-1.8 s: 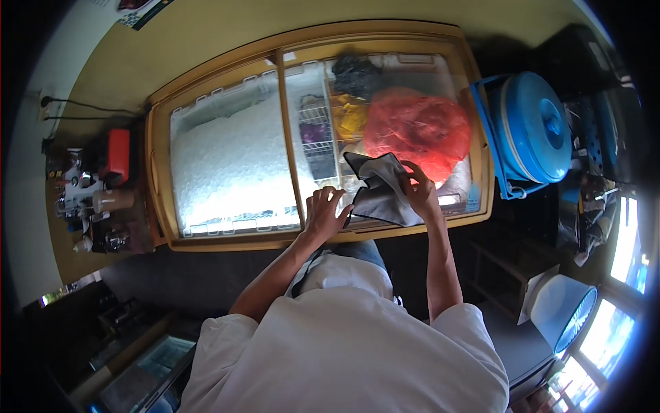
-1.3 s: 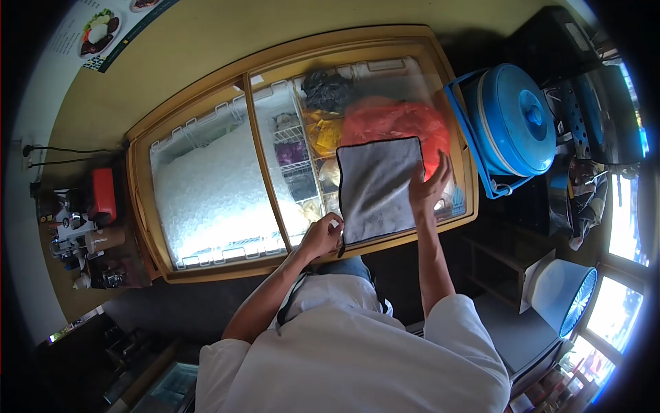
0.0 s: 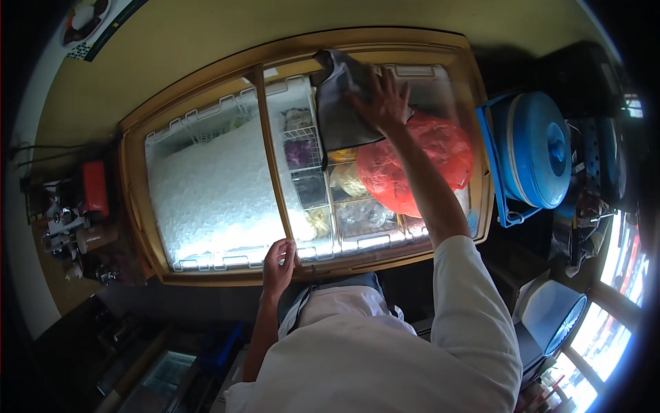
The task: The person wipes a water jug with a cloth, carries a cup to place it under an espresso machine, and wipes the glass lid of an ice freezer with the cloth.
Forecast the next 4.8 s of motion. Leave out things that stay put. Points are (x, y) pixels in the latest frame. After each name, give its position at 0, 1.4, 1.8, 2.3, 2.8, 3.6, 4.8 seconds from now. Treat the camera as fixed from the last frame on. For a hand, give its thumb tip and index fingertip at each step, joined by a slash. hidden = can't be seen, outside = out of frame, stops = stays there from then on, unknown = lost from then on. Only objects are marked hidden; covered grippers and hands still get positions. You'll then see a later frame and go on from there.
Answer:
gray cloth with black trim: (353, 103) (373, 146) (370, 107) (427, 119) (436, 93) (437, 209) (215, 237)
left hand: (292, 247)/(292, 242) (301, 266)/(299, 259) (291, 276)/(290, 268) (298, 269)/(297, 262) (305, 255)/(305, 247) (320, 253)/(321, 247) (213, 252)/(217, 248)
right hand: (349, 94)/(366, 65) (348, 165)/(347, 147) (336, 121)/(349, 105) (399, 119)/(413, 107) (411, 93)/(419, 82) (432, 210)/(446, 207) (234, 253)/(230, 237)

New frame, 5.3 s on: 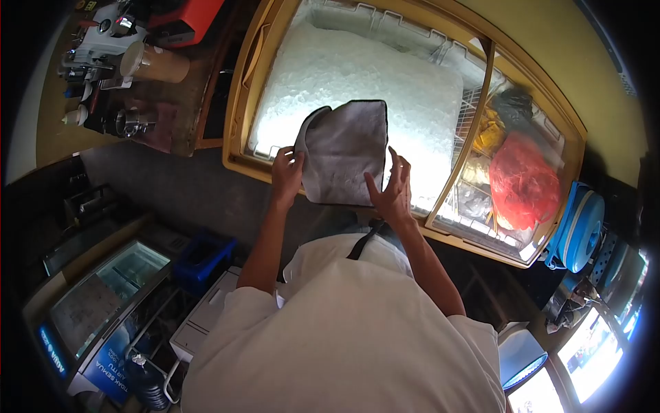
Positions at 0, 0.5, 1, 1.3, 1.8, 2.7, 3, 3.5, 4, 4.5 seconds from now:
gray cloth with black trim: (343, 153) (340, 128) (367, 100) (394, 139) (394, 175) (428, 171) (440, 173) (430, 154) (397, 132) (345, 90)
sliding glass freezer lid with tan handle: (361, 108) (361, 108) (361, 108) (361, 108) (369, 95) (449, 112) (465, 120) stops
left hand: (303, 154)/(294, 149) (360, 141)/(340, 109) (368, 123)/(385, 94) (398, 165)/(411, 148) (268, 59)/(252, 50) (378, 95)/(355, 72) (397, 101)/(376, 79) (329, 109)/(314, 87) (340, 64)/(331, 41) (338, 73)/(328, 49)
right hand: (371, 177)/(391, 149) (400, 181)/(418, 160) (399, 186)/(413, 166) (394, 157)/(411, 127) (414, 187)/(414, 182) (446, 196)/(447, 191) (457, 191)/(457, 186) (444, 172)/(444, 168) (402, 153)/(403, 150) (353, 97)/(353, 90)

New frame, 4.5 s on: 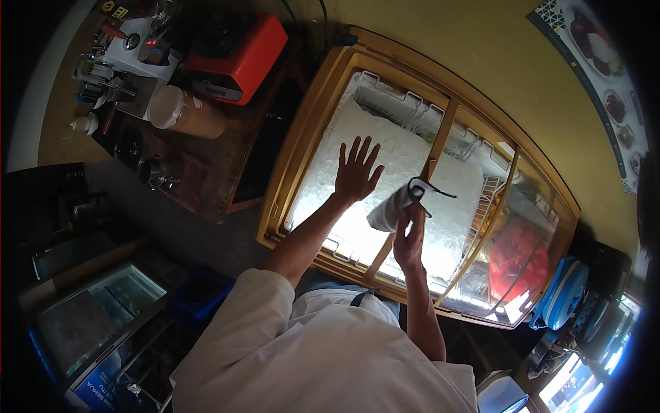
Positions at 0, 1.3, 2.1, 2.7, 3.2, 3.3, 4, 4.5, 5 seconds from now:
gray cloth with black trim: (398, 206) (337, 225) (347, 221) (438, 275) (441, 286) (441, 284) (377, 259) (356, 241) (360, 237)
left hand: (383, 171)/(378, 144) (330, 218)/(328, 224) (345, 221)/(347, 227) (391, 207)/(373, 181) (411, 202)/(383, 176) (430, 217)/(411, 183) (343, 206)/(297, 192) (343, 213)/(298, 191) (334, 228)/(306, 191)
right hand: (404, 214)/(405, 208) (348, 129)/(372, 110) (364, 143)/(375, 124) (461, 267)/(457, 259) (463, 279)/(459, 271) (463, 278)/(459, 270) (385, 248)/(373, 249) (366, 232)/(358, 228) (370, 231)/(362, 226)

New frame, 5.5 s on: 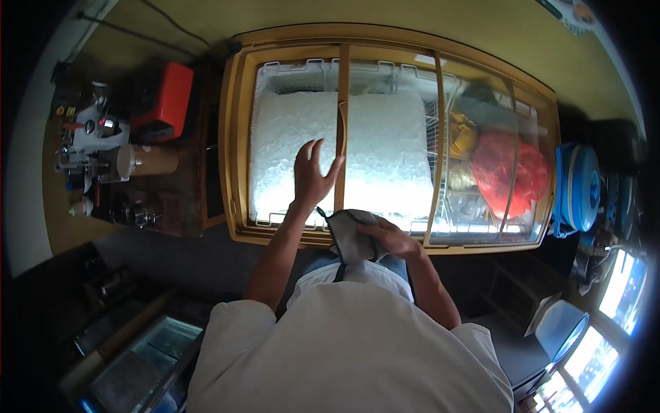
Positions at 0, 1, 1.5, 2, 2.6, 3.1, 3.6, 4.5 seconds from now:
gray cloth with black trim: (356, 235) (400, 219) (363, 204) (316, 186) (334, 201) (316, 117) (459, 176) (514, 212)
sliding glass freezer lid with tan handle: (431, 150) (376, 143) (342, 145) (335, 143) (335, 136) stops
left hand: (340, 161)/(321, 138) (280, 137)/(247, 123) (240, 138)/(215, 133) (250, 138)/(226, 129) (289, 162)/(287, 148) (326, 114)/(303, 95) (453, 208)/(447, 190) (512, 198)/(511, 181)
right hand: (364, 227)/(351, 219) (411, 209)/(409, 201) (369, 193)/(370, 186) (320, 188)/(318, 184) (375, 187)/(388, 157) (387, 248)/(389, 224) (488, 215)/(497, 198) (510, 188)/(522, 179)

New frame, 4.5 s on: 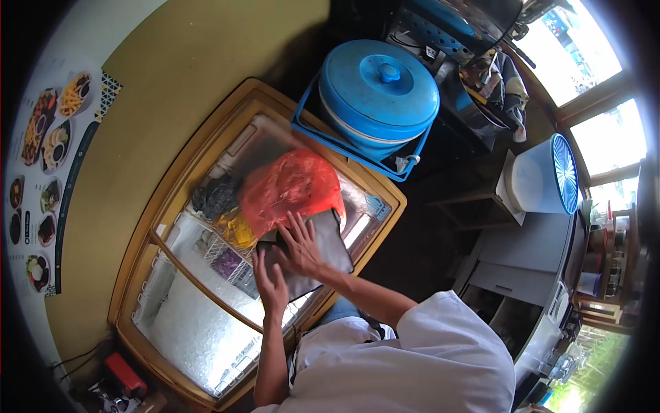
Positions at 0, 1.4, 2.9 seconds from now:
gray cloth with black trim: (306, 254) (280, 264) outside
left hand: (275, 265)/(262, 251) (257, 370)/(257, 364) outside
right hand: (276, 247)/(279, 223) (259, 258)/(258, 247) outside

